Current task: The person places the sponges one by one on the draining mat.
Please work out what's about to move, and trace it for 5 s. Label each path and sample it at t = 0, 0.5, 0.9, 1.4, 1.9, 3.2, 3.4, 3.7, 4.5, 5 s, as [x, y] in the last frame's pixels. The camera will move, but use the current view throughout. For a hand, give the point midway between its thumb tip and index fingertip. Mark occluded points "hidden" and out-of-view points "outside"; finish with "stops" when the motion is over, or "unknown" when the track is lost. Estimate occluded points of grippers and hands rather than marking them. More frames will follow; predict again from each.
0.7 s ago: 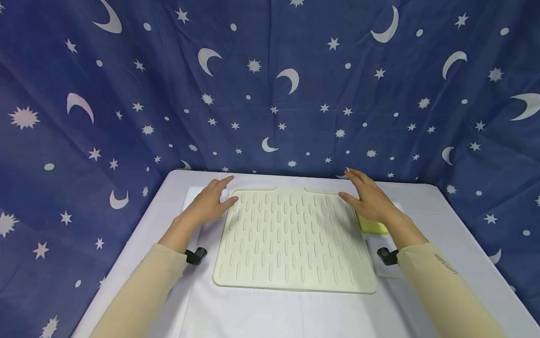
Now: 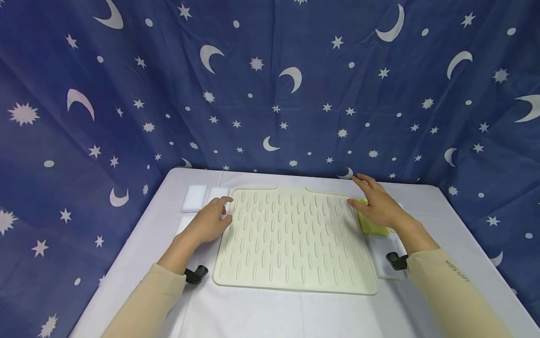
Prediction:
left hand: [231, 207] [229, 214] [229, 218] stops
right hand: [349, 188] [354, 192] [359, 200] [365, 209] [366, 209] [365, 216] [366, 216] unknown

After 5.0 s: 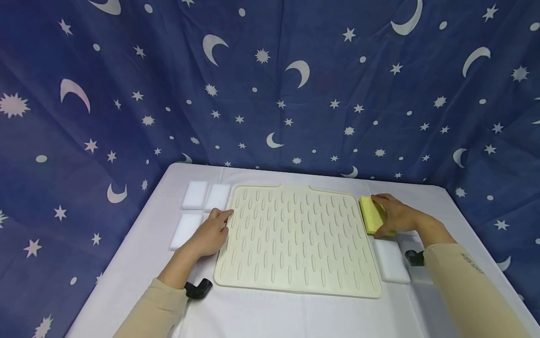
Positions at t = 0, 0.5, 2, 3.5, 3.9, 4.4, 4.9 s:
yellow sponge: [376, 216] [376, 215] [364, 211] hidden [346, 211] stops
right hand: [370, 215] [370, 214] [358, 211] unknown

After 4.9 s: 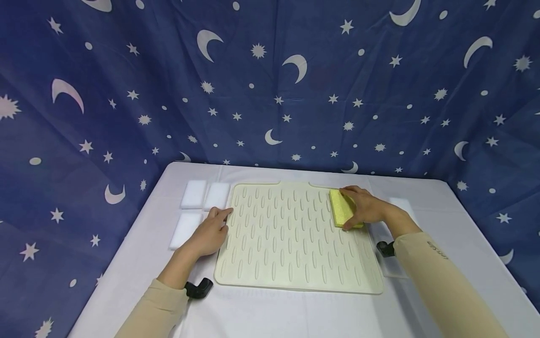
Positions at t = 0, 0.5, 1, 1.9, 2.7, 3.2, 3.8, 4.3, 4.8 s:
right hand: [339, 208] [340, 208] [341, 209] [354, 211] [367, 226] [374, 234] [381, 242] [385, 251] [386, 256]

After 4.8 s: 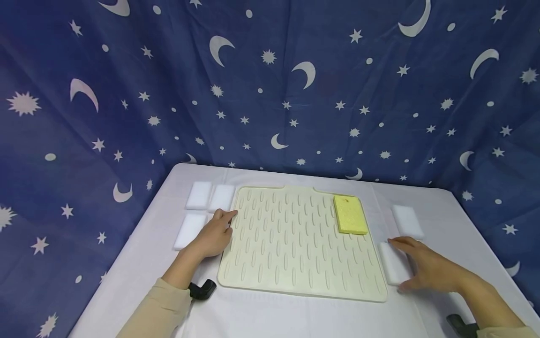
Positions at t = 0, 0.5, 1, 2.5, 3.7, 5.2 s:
white sponge: [397, 263] [397, 263] [397, 262] [387, 254] [374, 253] [365, 255]
right hand: [390, 263] [389, 264] [389, 263] [380, 256] [367, 255] [359, 258]

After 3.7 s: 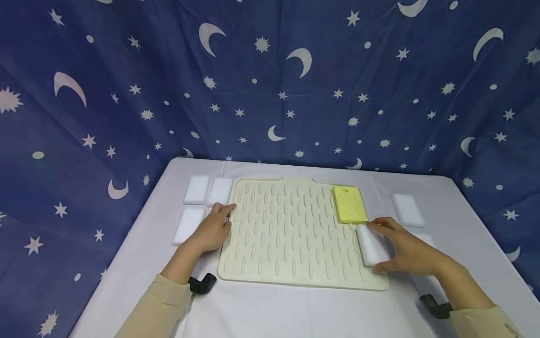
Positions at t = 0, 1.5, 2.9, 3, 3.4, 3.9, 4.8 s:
white sponge: [374, 244] [365, 246] stops

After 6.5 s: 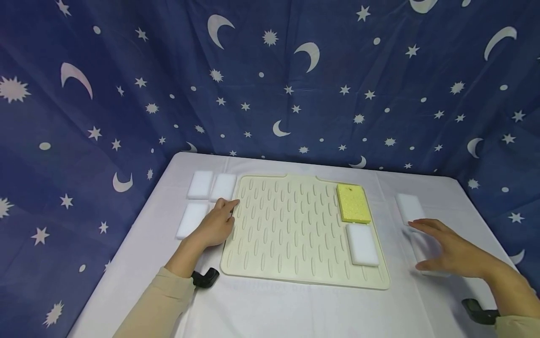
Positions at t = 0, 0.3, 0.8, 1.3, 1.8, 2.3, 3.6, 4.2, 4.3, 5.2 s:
white sponge: [427, 252] [427, 252] [427, 252] [427, 252] [427, 252] [429, 253] [423, 250] [414, 245] [412, 244] [400, 240]
right hand: [409, 245] [412, 248] [418, 249] [418, 252] [419, 252] [418, 253] [413, 249] [404, 245] [402, 245] [390, 239]

